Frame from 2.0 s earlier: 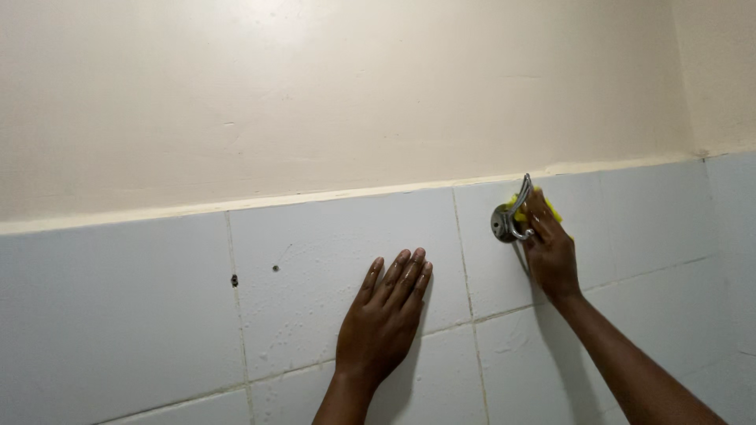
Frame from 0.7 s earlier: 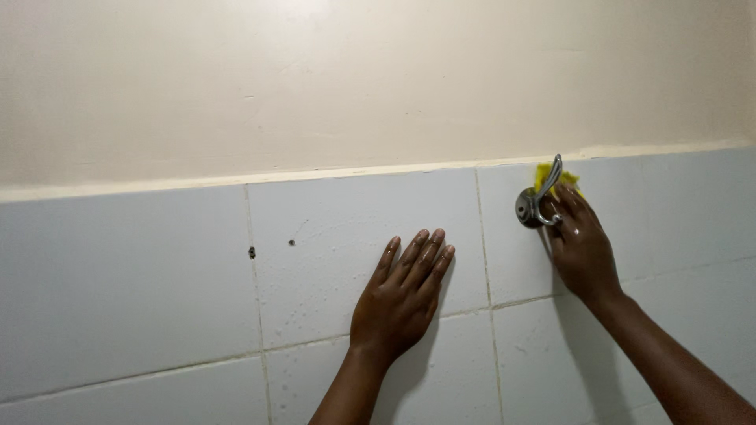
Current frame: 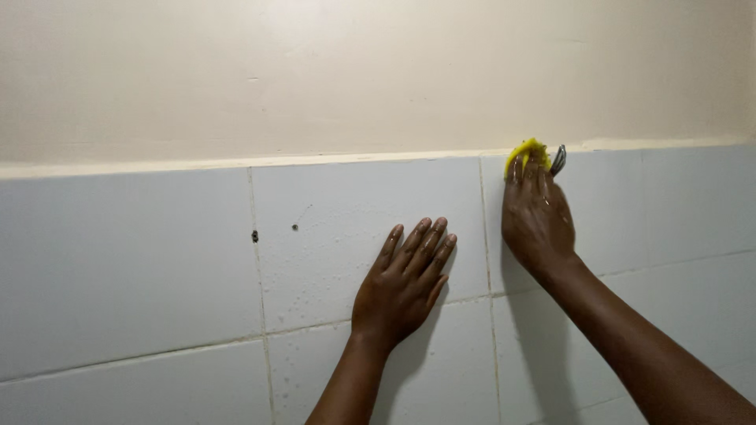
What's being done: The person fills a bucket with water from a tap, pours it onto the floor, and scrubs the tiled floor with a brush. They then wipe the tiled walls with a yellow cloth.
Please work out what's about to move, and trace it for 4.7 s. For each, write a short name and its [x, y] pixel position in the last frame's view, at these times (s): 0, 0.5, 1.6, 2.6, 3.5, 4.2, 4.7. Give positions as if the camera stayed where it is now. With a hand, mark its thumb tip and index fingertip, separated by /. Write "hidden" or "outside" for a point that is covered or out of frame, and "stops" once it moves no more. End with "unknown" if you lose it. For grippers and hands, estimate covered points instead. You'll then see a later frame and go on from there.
yellow cloth: [528, 158] [582, 252] [552, 241] [460, 274] [410, 193] [229, 240] [184, 270]
left hand: [446, 280]/[451, 237] [446, 282]/[451, 238] [449, 282]/[452, 238] [405, 273]/[402, 223] [267, 242]/[261, 190] [124, 261]/[114, 209] [114, 274]/[105, 221]
right hand: [522, 200]/[523, 162] [594, 232]/[595, 221] [549, 216]/[566, 207] [424, 308]/[439, 257] [358, 210]/[408, 169] [189, 291]/[210, 222] [160, 334]/[154, 266]

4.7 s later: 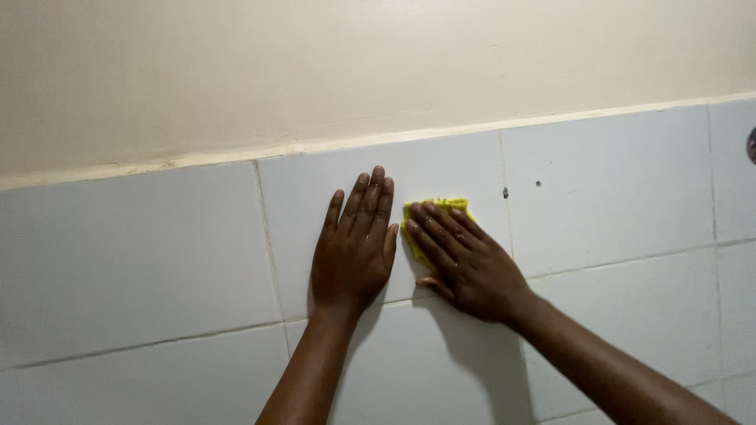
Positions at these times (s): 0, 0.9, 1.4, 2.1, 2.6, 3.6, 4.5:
yellow cloth: [436, 224] [593, 255] [681, 284] [633, 400] [658, 300] [498, 247] [485, 345]
left hand: [394, 227]/[388, 182] [424, 265]/[408, 220] [508, 274]/[488, 228] [605, 306]/[592, 258] [603, 311]/[594, 263] [404, 309]/[389, 264] [387, 326]/[378, 281]
right hand: [418, 280]/[413, 221] [548, 268]/[598, 231] [634, 289]/[693, 262] outside/[625, 383] [642, 342]/[646, 288] [459, 295]/[481, 234] [501, 416]/[466, 370]

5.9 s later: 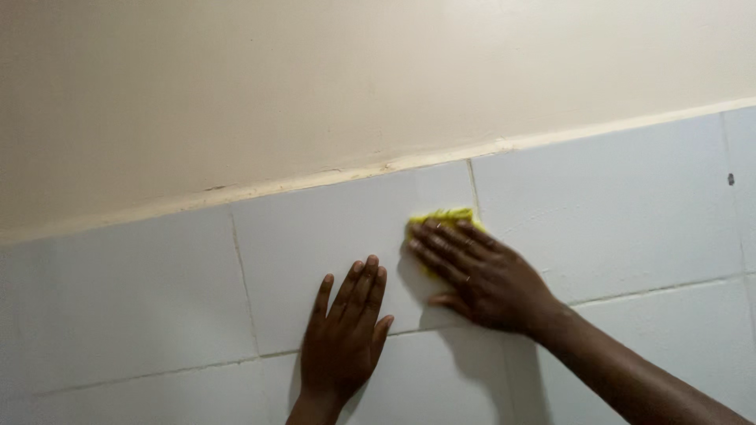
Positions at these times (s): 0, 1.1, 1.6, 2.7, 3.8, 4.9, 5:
yellow cloth: [444, 234] [479, 223] [526, 228] [356, 400] [392, 365] [283, 341] [318, 301]
left hand: [391, 318]/[380, 269] [373, 322]/[354, 276] [374, 322]/[356, 276] [346, 342]/[328, 370] [388, 316]/[389, 272] [157, 334]/[123, 287] [149, 340]/[115, 292]
right hand: [429, 295]/[424, 228] [436, 265]/[454, 207] [478, 276]/[495, 213] [371, 402]/[395, 369] [426, 338]/[415, 340] [215, 398]/[199, 328] [264, 309]/[274, 243]

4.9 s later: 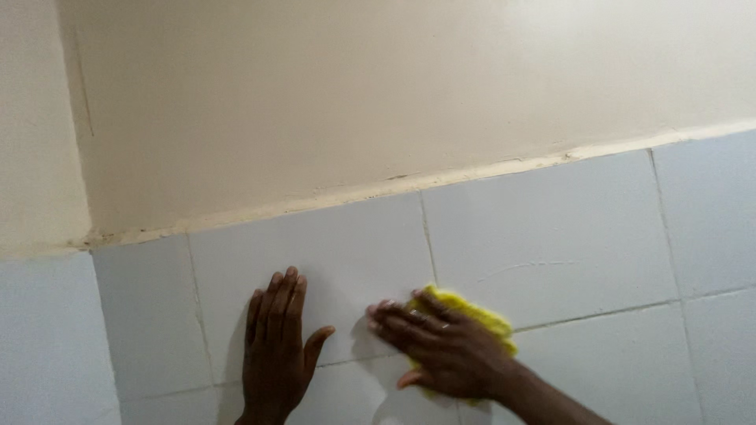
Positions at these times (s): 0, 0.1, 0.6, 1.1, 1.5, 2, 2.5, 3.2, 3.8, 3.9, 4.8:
yellow cloth: [464, 331] [512, 287] [446, 278] [337, 276] [335, 319] [276, 264] [252, 337] [545, 338] [665, 410] [648, 378] [605, 302]
left hand: [331, 327]/[301, 280] [323, 334]/[290, 285] [319, 330]/[296, 284] [289, 335]/[269, 289] [268, 329]/[234, 290] [188, 363]/[154, 320] [196, 373]/[155, 332] [349, 340]/[334, 293] [397, 314]/[392, 267] [403, 315]/[396, 268] [539, 319]/[529, 268]
right hand: [397, 390]/[374, 320] [443, 298]/[452, 232] [375, 278]/[389, 217] [274, 278]/[282, 215] [297, 312]/[290, 298] [236, 265]/[233, 244] [179, 377]/[167, 330] [549, 293]/[608, 270] [671, 378]/[728, 348] [651, 338]/[718, 316] [551, 304]/[566, 246]

